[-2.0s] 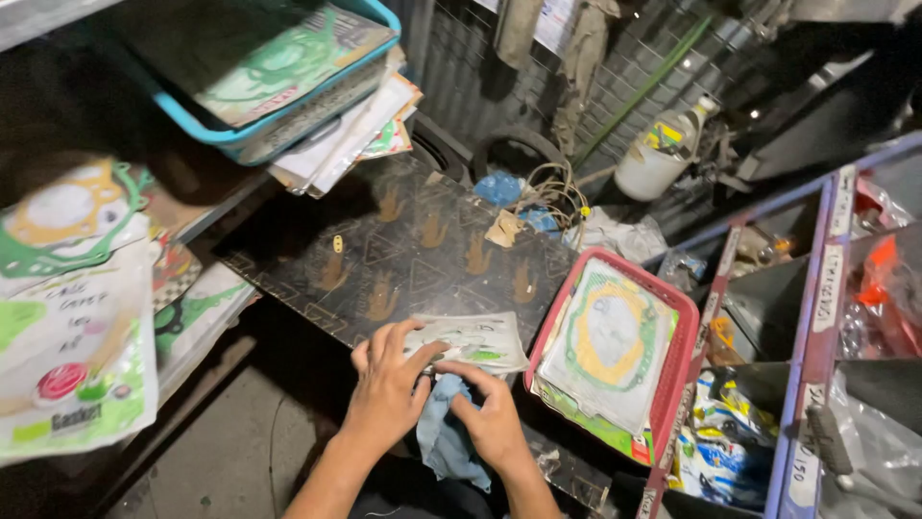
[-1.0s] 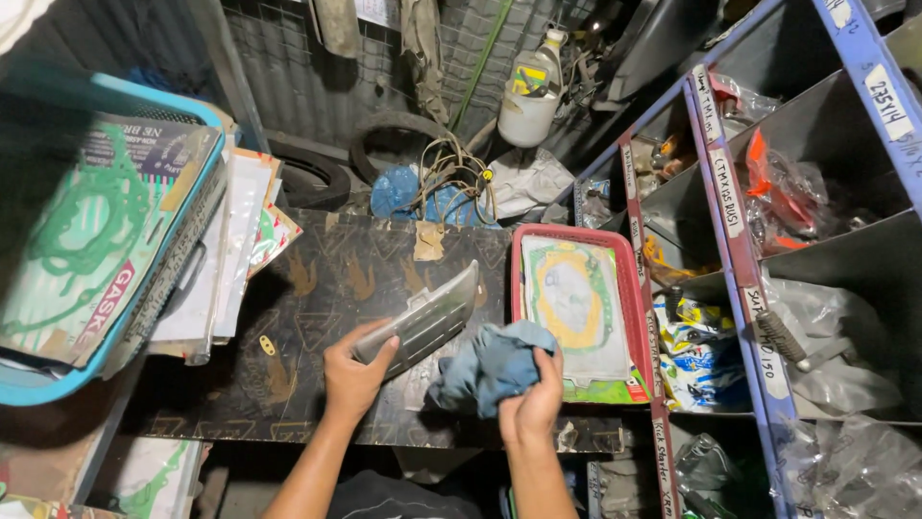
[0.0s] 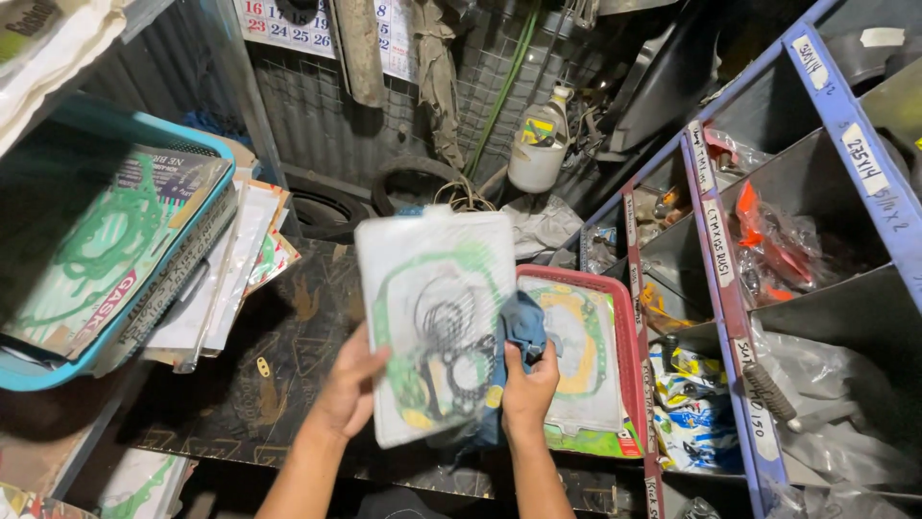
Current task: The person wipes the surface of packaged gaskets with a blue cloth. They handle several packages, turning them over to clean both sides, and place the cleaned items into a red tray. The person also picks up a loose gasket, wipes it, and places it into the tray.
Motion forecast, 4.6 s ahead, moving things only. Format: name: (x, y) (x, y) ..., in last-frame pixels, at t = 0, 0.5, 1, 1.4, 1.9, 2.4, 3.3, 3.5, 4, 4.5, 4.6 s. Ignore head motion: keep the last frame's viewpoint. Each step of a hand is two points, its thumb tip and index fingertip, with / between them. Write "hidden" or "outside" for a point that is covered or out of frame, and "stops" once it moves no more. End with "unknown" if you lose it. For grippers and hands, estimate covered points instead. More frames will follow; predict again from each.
white packaged gasket set with green apple logo: (438, 326) (411, 338) (440, 349) (442, 325) (449, 358) (449, 376) (444, 381) (435, 381) (421, 391) stops
blue cloth: (516, 346) (610, 357) (483, 352) (466, 363) (477, 377) (501, 338) (497, 348) (492, 341) (473, 364) (491, 359) (494, 360)
left hand: (390, 358)/(397, 311) (389, 364)/(398, 355) (416, 373)/(426, 362) (420, 366)/(431, 348) (423, 379)/(440, 377) (417, 401)/(427, 391) (424, 370)/(428, 367) (411, 373)/(414, 362) (418, 390)/(415, 378) (404, 395)/(412, 379) (404, 395)/(408, 379)
right hand: (508, 348)/(519, 339) (656, 361)/(648, 325) (487, 363)/(489, 330) (414, 389)/(429, 347) (430, 393)/(427, 354) (494, 343)/(509, 317) (457, 331)/(482, 289) (433, 336)/(428, 311) (411, 361)/(407, 335) (435, 360)/(427, 332) (440, 355)/(438, 328)

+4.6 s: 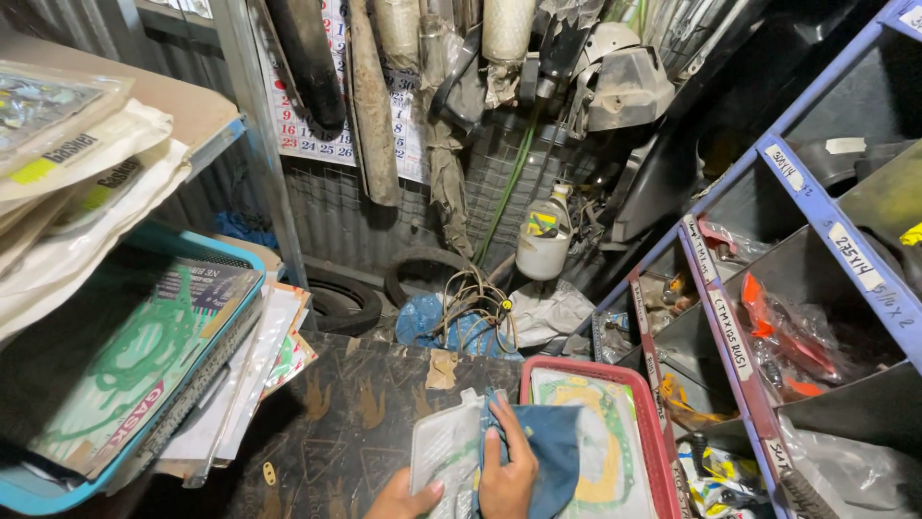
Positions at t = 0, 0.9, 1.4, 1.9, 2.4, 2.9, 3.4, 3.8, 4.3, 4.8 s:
white packaged gasket set with green apple logo: (454, 483) (483, 483) outside outside (517, 498) (482, 471) (469, 442) (470, 418) (455, 434) (490, 425)
blue cloth: (536, 450) (547, 454) (586, 465) (534, 456) (512, 433) (534, 431) (502, 420) (468, 435) (447, 452) (568, 473)
left hand: (439, 488)/(442, 469) (444, 514)/(449, 486) (486, 515)/(475, 470) (486, 504)/(500, 478) (475, 473)/(482, 464) (445, 435)/(449, 412) (418, 424)/(427, 406) (423, 427)/(428, 397) (405, 442)/(410, 411) (446, 444)/(475, 441)
right hand: (479, 446)/(476, 416) (533, 447)/(544, 426) (541, 479)/(516, 438) (488, 502)/(466, 455) (469, 472)/(474, 419) (502, 459)/(504, 444) (518, 462)/(559, 442) (482, 465)/(490, 471) (465, 498)/(470, 472) (614, 480)/(627, 454)

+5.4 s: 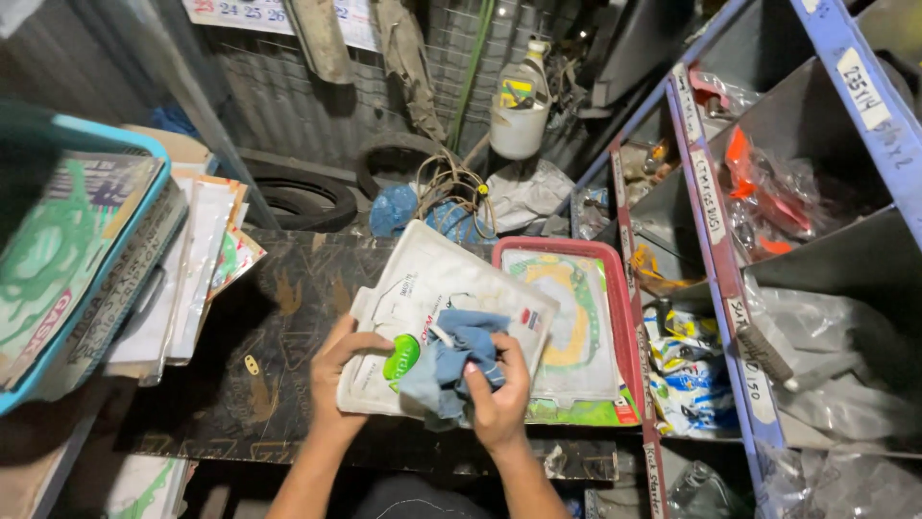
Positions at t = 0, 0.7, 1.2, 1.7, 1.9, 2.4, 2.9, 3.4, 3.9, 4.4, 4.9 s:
white packaged gasket set with green apple logo: (444, 326) (427, 372) (402, 393) (406, 366) (385, 385) (385, 386) (423, 366) (408, 355) (401, 347) (353, 263) (355, 291)
blue cloth: (458, 363) (419, 359) (380, 360) (352, 363) (426, 308) (444, 324) (397, 296) (403, 287) (503, 316) (458, 327) (420, 325)
left hand: (406, 376)/(395, 353) (373, 400)/(389, 342) (301, 378)/(360, 327) (299, 343)/(359, 332) (296, 334)/(360, 307) (273, 325)/(333, 308) (358, 348)/(367, 301) (350, 342)/(352, 285) (311, 321)/(321, 278) (346, 329)/(357, 310) (330, 324)/(358, 322)
right hand: (468, 369)/(473, 341) (420, 377)/(422, 349) (385, 382)/(376, 376) (324, 391)/(325, 387) (422, 308)/(426, 296) (437, 313)/(449, 283) (371, 339)/(374, 284) (401, 347)/(385, 330) (513, 293)/(524, 281) (469, 320)/(477, 299) (383, 371)/(381, 333)

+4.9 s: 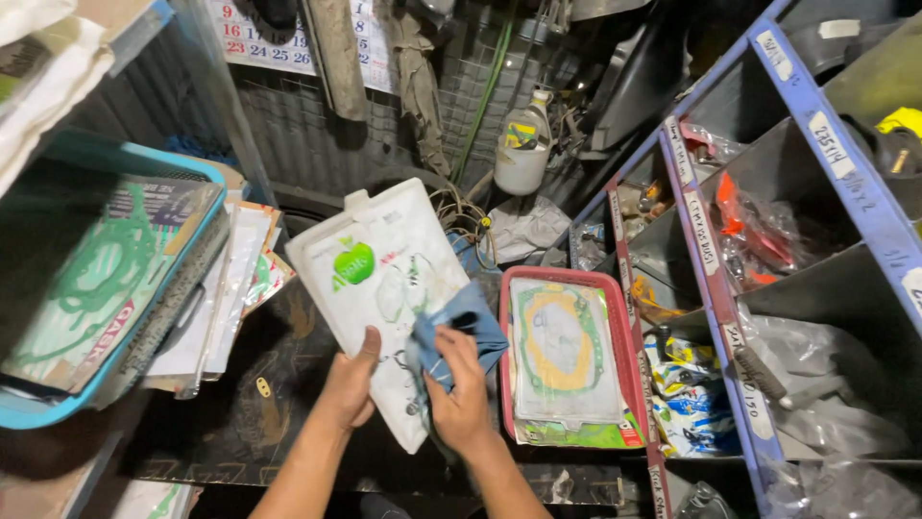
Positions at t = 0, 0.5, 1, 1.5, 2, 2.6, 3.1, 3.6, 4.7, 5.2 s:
white packaged gasket set with green apple logo: (392, 303) (416, 333) (398, 344) (400, 323) (410, 313) (409, 315) (411, 327) (411, 317) (465, 346) (480, 364)
blue cloth: (461, 332) (476, 381) (459, 401) (530, 339) (395, 337) (440, 313) (455, 307) (415, 334) (479, 374) (496, 395)
left hand: (370, 333)/(391, 333) (374, 375)/(402, 335) (334, 372)/(367, 333) (336, 334)/(378, 310) (356, 325)/(396, 307) (344, 326)/(390, 303) (342, 325)/(394, 306) (339, 326)/(377, 318) (405, 354)/(445, 333) (422, 376)/(457, 350)
right hand: (426, 374)/(425, 339) (445, 448)/(427, 409) (423, 407)/(487, 337) (547, 336)/(586, 299) (348, 383)/(370, 324) (417, 338)/(423, 328) (431, 339)/(422, 294) (394, 388)/(367, 348) (495, 334)/(501, 326) (513, 355)/(510, 348)

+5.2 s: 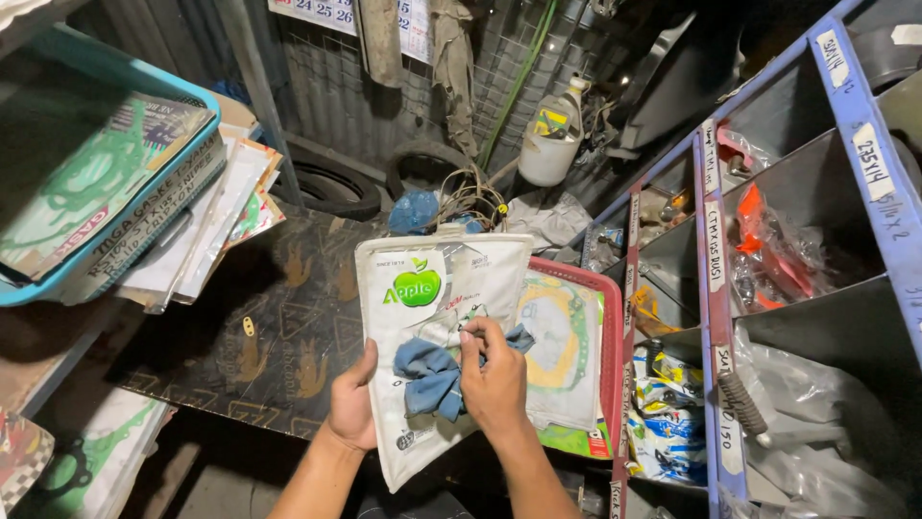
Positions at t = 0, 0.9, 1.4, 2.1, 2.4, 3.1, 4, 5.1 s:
white packaged gasket set with green apple logo: (435, 343) (395, 301) (391, 289) (375, 288) (373, 283) (366, 272) (368, 236) (353, 226)
blue cloth: (441, 375) (447, 267) (444, 259) (355, 295) (365, 267) (399, 273) (365, 303) (411, 298)
left hand: (372, 344)/(416, 326) (337, 290)/(384, 281) (337, 278)/(385, 272) (319, 269)/(368, 277) (321, 261)/(368, 258) (311, 259)/(353, 253) (299, 241)/(336, 229) (286, 221)/(328, 209)
right hand: (466, 339)/(464, 331) (414, 288)/(431, 273) (403, 280)/(441, 257) (325, 331)/(333, 293) (322, 282)/(348, 249) (370, 299)/(377, 257) (359, 338)/(341, 312) (361, 337)/(417, 299)

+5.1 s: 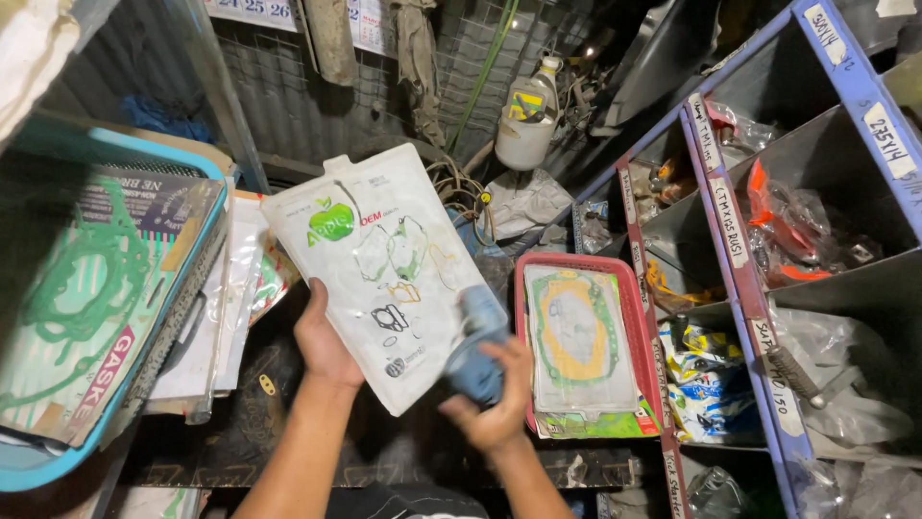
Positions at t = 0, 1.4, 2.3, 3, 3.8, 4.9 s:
white packaged gasket set with green apple logo: (386, 274) (410, 280) (461, 312) (527, 336) (515, 343) (510, 289)
blue cloth: (478, 350) (511, 345) (497, 376) (544, 362) (731, 350) (525, 353)
left hand: (315, 283)/(352, 257) (342, 286)/(379, 282) (411, 327)/(426, 317) (495, 335)/(519, 310) (483, 347)/(482, 329) (481, 334)/(481, 319)
right hand: (438, 405)/(480, 348) (513, 322)/(509, 319) (519, 346)/(506, 358) (520, 369)/(522, 368) (848, 368)/(827, 337) (516, 402)/(506, 348)

